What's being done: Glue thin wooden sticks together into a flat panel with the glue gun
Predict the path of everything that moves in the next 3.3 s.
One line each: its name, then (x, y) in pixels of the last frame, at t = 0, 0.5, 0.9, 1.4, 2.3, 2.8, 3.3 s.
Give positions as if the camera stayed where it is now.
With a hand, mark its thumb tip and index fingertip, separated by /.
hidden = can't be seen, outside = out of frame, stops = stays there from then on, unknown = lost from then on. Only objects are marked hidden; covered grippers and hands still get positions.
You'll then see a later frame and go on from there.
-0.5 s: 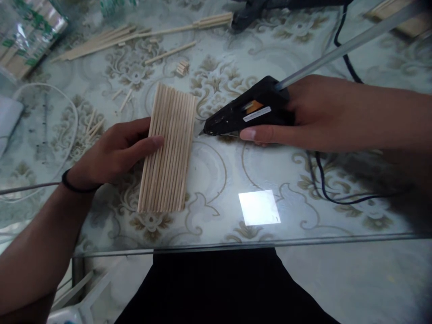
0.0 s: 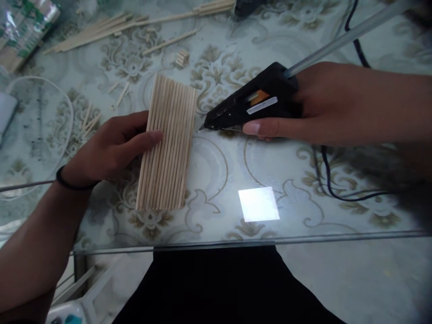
black hot glue gun: hidden (257, 99) (258, 97) (259, 95) (261, 92) stops

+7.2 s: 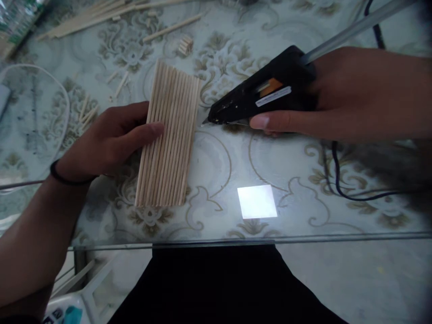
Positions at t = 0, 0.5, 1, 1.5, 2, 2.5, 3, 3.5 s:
right hand: (257, 127)/(257, 116) (249, 126)/(265, 117) (254, 122)/(281, 121) (252, 121)/(284, 120) (257, 121)/(288, 119) (251, 123)/(282, 120) (247, 121)/(283, 118) (252, 125)/(280, 122)

